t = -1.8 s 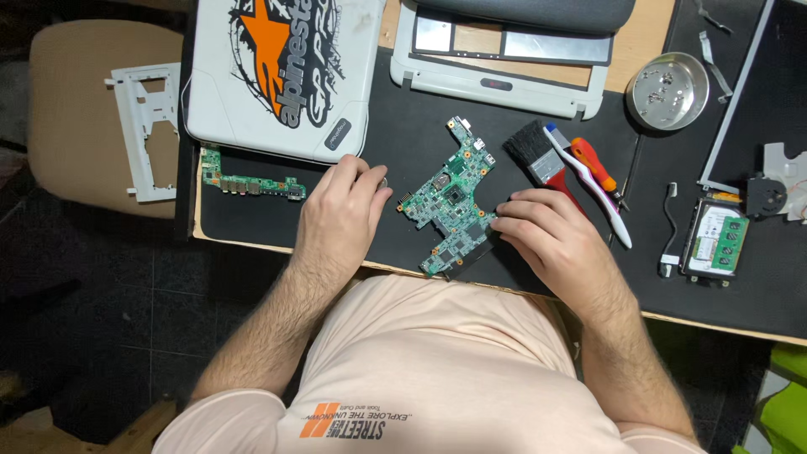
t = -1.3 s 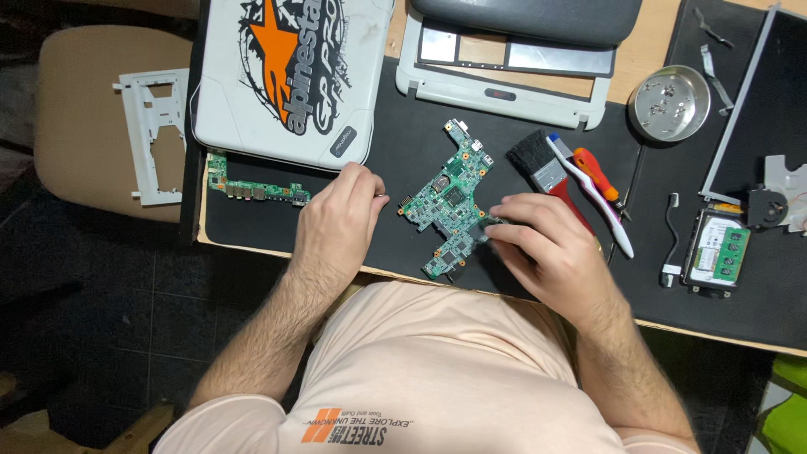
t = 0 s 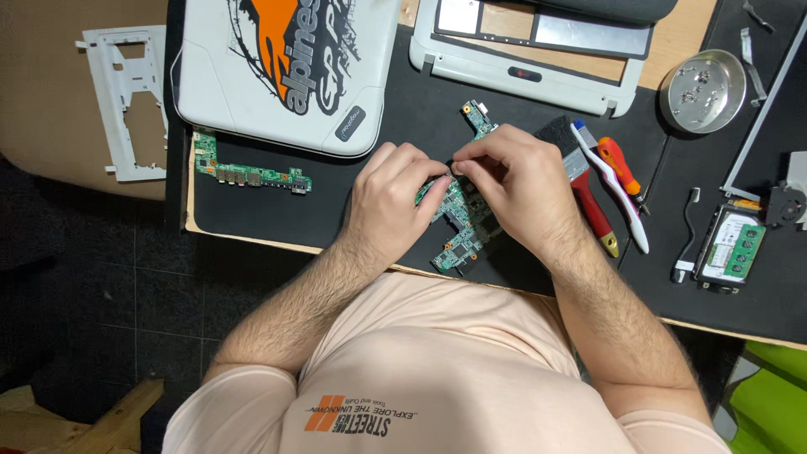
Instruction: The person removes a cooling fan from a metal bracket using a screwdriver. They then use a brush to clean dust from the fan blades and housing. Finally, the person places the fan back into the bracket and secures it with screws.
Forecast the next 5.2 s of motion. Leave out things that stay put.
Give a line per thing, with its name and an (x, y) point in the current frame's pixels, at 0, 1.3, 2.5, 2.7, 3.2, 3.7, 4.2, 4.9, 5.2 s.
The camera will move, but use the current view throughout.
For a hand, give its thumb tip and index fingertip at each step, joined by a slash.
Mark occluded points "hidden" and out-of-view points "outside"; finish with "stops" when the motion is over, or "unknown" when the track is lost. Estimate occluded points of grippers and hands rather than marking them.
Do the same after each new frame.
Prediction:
large green motherboard: (456, 202) (456, 202) (480, 205) (482, 211) (501, 264) (489, 191) (467, 178) (255, 23) outside
left hand: (445, 174)/(442, 170) (448, 174)/(452, 166) (463, 194)/(463, 184) (461, 194)/(463, 189) (489, 282)/(495, 270) (410, 204)/(417, 173) (436, 221)/(430, 202) (245, 99)/(221, 72) (234, 64)/(203, 30)
right hand: (464, 158)/(457, 155) (461, 185)/(467, 181) (506, 258)/(501, 239) (511, 258)/(536, 200) (558, 228)/(529, 233) (541, 224)/(558, 196) (502, 251)/(505, 212) (351, 112)/(362, 69) (323, 118)/(331, 40)

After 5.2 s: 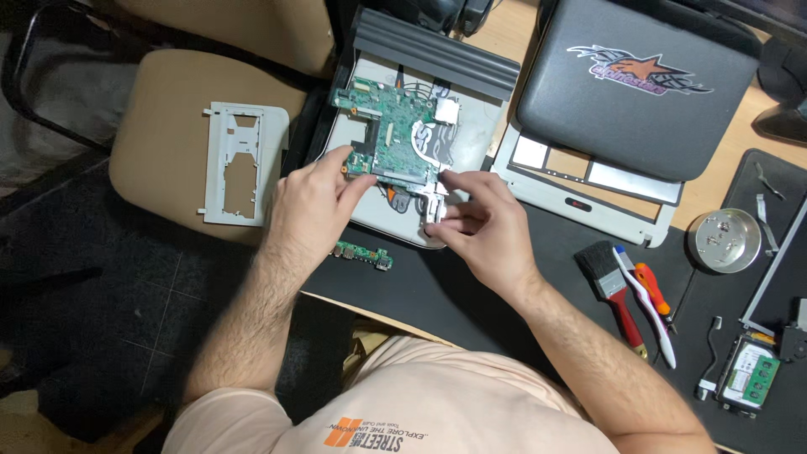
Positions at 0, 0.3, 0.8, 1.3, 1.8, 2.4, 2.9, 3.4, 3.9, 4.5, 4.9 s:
large green motherboard: (393, 136) (441, 142) stops
silver metal fan bracket: (801, 322) (801, 322) (801, 322) (801, 322) (801, 322) (801, 322) outside outside (654, 341) (532, 296) (552, 292)
small black cooling fan: (801, 349) (801, 349) (801, 349) (801, 349) (801, 349) (801, 349) (806, 341) outside (672, 393) (530, 329) (543, 319)
left hand: (369, 179)/(351, 152) (365, 165)/(343, 131) (447, 262)/(442, 272) (542, 326)/(521, 334) (629, 393)/(588, 380) (641, 367)/(612, 355) (625, 356)/(664, 333) (633, 379)/(639, 364) (623, 358)/(628, 313) (524, 298)/(532, 280) (543, 287)/(548, 264)
right hand: (428, 228)/(446, 174) (418, 213)/(434, 185) (445, 286)/(449, 284) (565, 351)/(550, 351) (706, 283)/(740, 276) (761, 286)/outside (787, 336)/outside outside (699, 417)/(699, 381) (637, 318)/(650, 312) (645, 311)/(654, 307)

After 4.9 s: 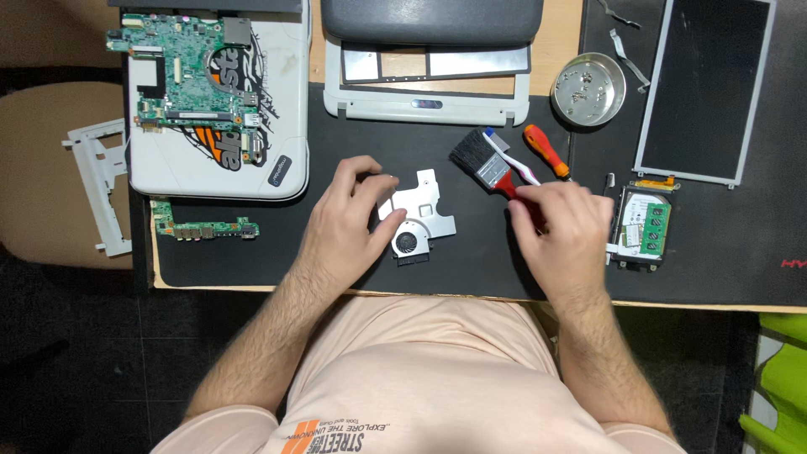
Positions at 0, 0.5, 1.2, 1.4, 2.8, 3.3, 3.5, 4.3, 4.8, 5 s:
orange-handled screwdriver: (549, 153) (549, 153) (543, 197) (503, 209) (466, 205) (458, 212) (458, 213) (433, 222) (438, 216) (438, 217)
left hand: (399, 209)/(391, 183) (413, 263)/(399, 231) (408, 260)/(407, 249) (404, 256)/(381, 245) (414, 259)/(425, 248) stops
right hand: (517, 200)/(518, 193) (527, 185)/(538, 168) (520, 211)/(528, 195) (488, 223)/(486, 216) (448, 213)/(479, 183) (442, 220)/(470, 193) (439, 220)/(465, 195) (433, 221)/(425, 212) (449, 206)/(432, 208) (440, 223)/(433, 201)

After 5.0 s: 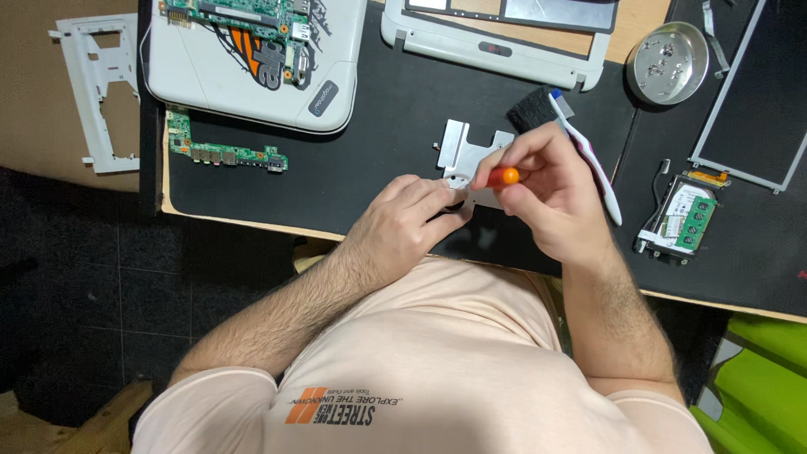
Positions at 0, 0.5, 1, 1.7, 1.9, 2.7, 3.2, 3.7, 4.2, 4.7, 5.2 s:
orange-handled screwdriver: (498, 178) (497, 173) (536, 169) (556, 201) (555, 201) (505, 184) (498, 171) (471, 182) (457, 180) (471, 170) (468, 174)
left hand: (457, 220)/(463, 214) (458, 219)/(465, 214) (462, 218)/(468, 210) (468, 178)/(465, 186) (466, 176)/(463, 177) (447, 229)/(451, 216) (438, 216)/(444, 209) (451, 232)/(450, 225) stops
right hand: (502, 184)/(496, 159) (520, 165)/(488, 156) (525, 169)/(524, 156) (581, 194)/(558, 183) (581, 194)/(558, 182) (475, 192)/(518, 152) (474, 176)/(514, 139) (453, 183)/(462, 154) (444, 195)/(457, 166) (484, 171)/(474, 145) (463, 177)/(465, 164)

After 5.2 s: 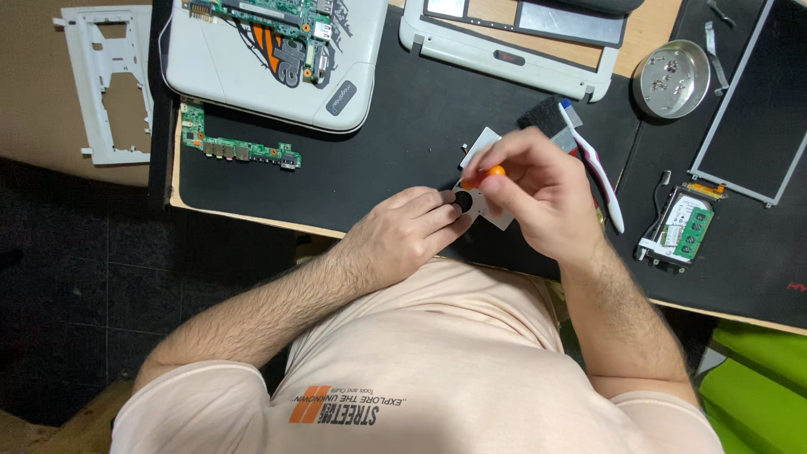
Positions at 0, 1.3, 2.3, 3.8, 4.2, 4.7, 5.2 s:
silver metal fan bracket: (484, 174) (481, 168) (484, 171) (491, 171) (495, 171) (513, 192) (524, 205)
orange-handled screwdriver: (485, 175) (490, 177) (507, 171) (503, 207) (496, 211) (540, 208) (545, 219)
left hand: (459, 230)/(462, 224) (458, 228)/(460, 223) (456, 230)/(461, 223) (457, 180)/(452, 187) (453, 180)/(448, 185) (425, 152)/(426, 153) (468, 176)/(460, 164)
right hand: (481, 179)/(483, 165) (485, 181)/(488, 162) (489, 180)/(486, 148) (462, 205)/(484, 195) (461, 200)/(481, 197) (493, 217)/(515, 194) (503, 236)/(513, 200)

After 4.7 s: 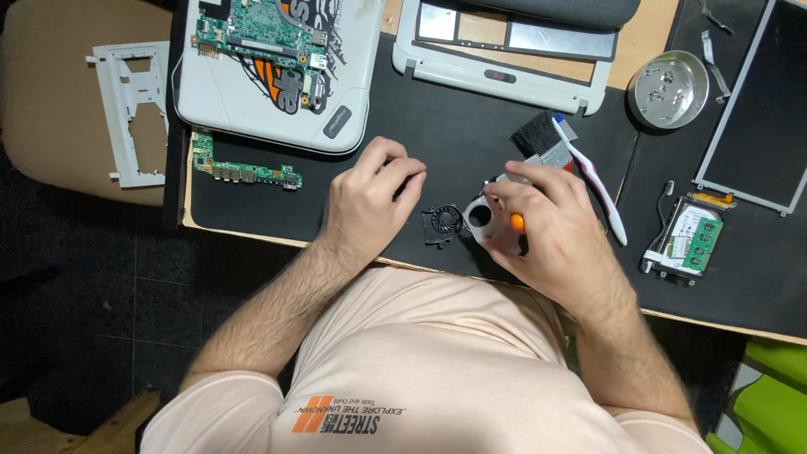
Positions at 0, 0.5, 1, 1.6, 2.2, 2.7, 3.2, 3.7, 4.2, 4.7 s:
silver metal fan bracket: (493, 208) (509, 221) (535, 218) (549, 219) stops
small black cooling fan: (444, 221) (444, 221) (443, 229) (442, 239) (461, 230) (458, 218) (520, 227) (491, 233) (460, 200) (460, 202)
orange-handled screwdriver: (517, 223) (531, 234) (556, 243) (659, 168) (671, 158) stops
red-handled paintbrush: (555, 156) (555, 156) (555, 156) (555, 156) (564, 164) (608, 169) (577, 194) (534, 207) (543, 198) (533, 218)
left hand: (417, 169)/(417, 170) (460, 192)/(452, 180) (455, 258)/(441, 204) (446, 240)/(441, 218) (448, 231)/(453, 207) (441, 222)/(438, 201) (461, 242)/(403, 260) (476, 245)/(479, 241) (452, 212)/(459, 210) (456, 216)/(452, 219)
right hand: (486, 231)/(504, 208) (498, 250)/(505, 214) (502, 251)/(523, 234) (621, 181)/(634, 135) (573, 186)/(587, 181) (599, 196)/(623, 174) (528, 214)/(527, 202) (515, 220)/(520, 207) (587, 222)/(626, 213) (543, 226)/(603, 206)

